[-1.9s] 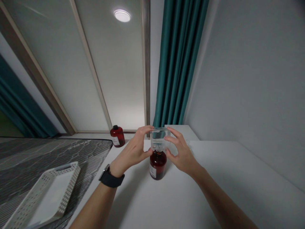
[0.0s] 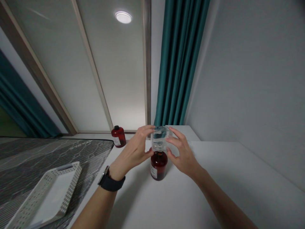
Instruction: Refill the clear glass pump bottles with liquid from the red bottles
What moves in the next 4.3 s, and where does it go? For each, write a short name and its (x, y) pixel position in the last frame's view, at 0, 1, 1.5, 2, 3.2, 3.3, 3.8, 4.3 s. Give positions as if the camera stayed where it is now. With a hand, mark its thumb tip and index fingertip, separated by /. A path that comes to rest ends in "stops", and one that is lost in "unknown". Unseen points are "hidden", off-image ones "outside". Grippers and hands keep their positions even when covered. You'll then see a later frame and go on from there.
clear square glass bottle: (160, 138) (160, 138) (160, 138) (159, 140) (163, 146) (160, 145) (132, 165) (141, 174)
red bottle with white label: (159, 166) (159, 166) (159, 166) (159, 166) (159, 166) (159, 166) (158, 168) (160, 159)
left hand: (154, 147)/(157, 131) (152, 145)/(156, 131) (153, 145)/(156, 131) (153, 147)/(157, 131) (160, 157)/(159, 134) (156, 156)/(155, 134) (134, 167)/(132, 152) (139, 177)/(140, 161)
right hand: (170, 147)/(165, 140) (170, 148)/(165, 140) (170, 148)/(164, 141) (170, 148)/(165, 140) (174, 140)/(166, 136) (173, 140)/(165, 135) (158, 164)/(154, 144) (160, 157)/(159, 139)

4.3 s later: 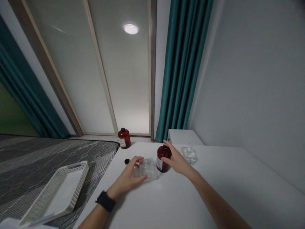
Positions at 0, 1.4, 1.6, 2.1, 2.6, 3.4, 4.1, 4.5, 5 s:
clear square glass bottle: (147, 170) (156, 184) (156, 184) (156, 184) (155, 179) stops
black bottle cap: (127, 162) (133, 160) (147, 167) (160, 181) (173, 153) (165, 146) stops
left hand: (144, 176)/(145, 160) (133, 163)/(134, 159) (146, 170)/(147, 165) (159, 184)/(162, 178) (153, 178)/(155, 168) (151, 163)/(154, 163) (163, 146)/(167, 145) (165, 148)/(165, 147) (166, 148)/(166, 145)
right hand: (163, 158)/(163, 141) (169, 177)/(162, 171) (167, 179)/(162, 174) (163, 182)/(162, 180) (174, 155)/(172, 152) (166, 148)/(163, 146) (167, 149)/(167, 146) stops

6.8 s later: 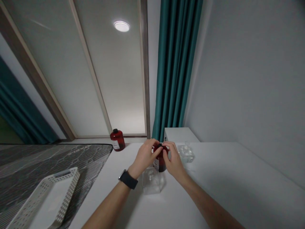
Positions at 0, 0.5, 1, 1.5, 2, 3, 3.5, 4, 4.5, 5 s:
left hand: (161, 147)/(161, 146) (161, 147)/(159, 147) (161, 147)/(158, 148) (160, 147)/(159, 149) (161, 149)/(159, 150) (164, 165)/(165, 147) (163, 165)/(164, 149) (166, 165)/(165, 149) (153, 155)/(154, 144) (135, 170)/(140, 169)
right hand: (165, 150)/(161, 146) (165, 150)/(160, 144) (165, 150)/(160, 144) (160, 156)/(159, 141) (160, 157)/(158, 146) (158, 152)/(159, 150) stops

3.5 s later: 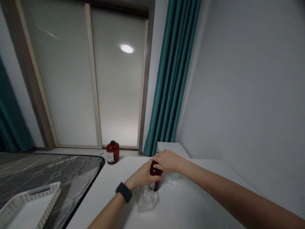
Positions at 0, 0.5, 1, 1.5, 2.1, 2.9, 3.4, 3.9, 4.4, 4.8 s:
red bottle with white label: (156, 176) (156, 175) (156, 178) (155, 178) (149, 174) (135, 161) (129, 155) stops
black bottle cap: hidden hidden hidden hidden (151, 159) (136, 149) (130, 144) stops
left hand: (159, 179)/(160, 163) (162, 179)/(161, 163) (151, 168)/(151, 158) (133, 184)/(137, 183) (139, 200)/(139, 187) (140, 206)/(141, 188) (142, 203)/(142, 186) (143, 201)/(145, 186) (146, 199)/(147, 186) (146, 203)/(147, 185)
right hand: (154, 166)/(155, 164) (154, 164)/(155, 163) (153, 165)/(155, 164) (154, 166)/(155, 165) (149, 161)/(151, 160) unknown

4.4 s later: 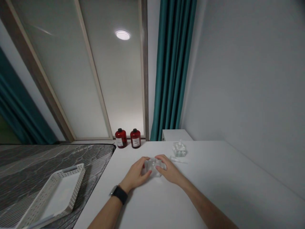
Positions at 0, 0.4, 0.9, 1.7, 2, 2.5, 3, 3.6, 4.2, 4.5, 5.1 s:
white pump head with tube: (176, 160) (176, 160) (174, 158) (170, 150) (166, 151) (159, 158) (159, 162) stops
left hand: (151, 171)/(151, 161) (151, 173)/(151, 161) (152, 172)/(152, 159) (154, 173)/(154, 159) (155, 174)/(155, 161) stops
right hand: (157, 167)/(154, 159) (159, 169)/(156, 160) (175, 161)/(171, 156) (173, 148)/(171, 144) (167, 151)/(166, 143) (161, 161)/(156, 155) (158, 165)/(155, 161) (158, 163)/(157, 153) (159, 166)/(157, 153) (158, 166)/(157, 152) (158, 168)/(159, 151)

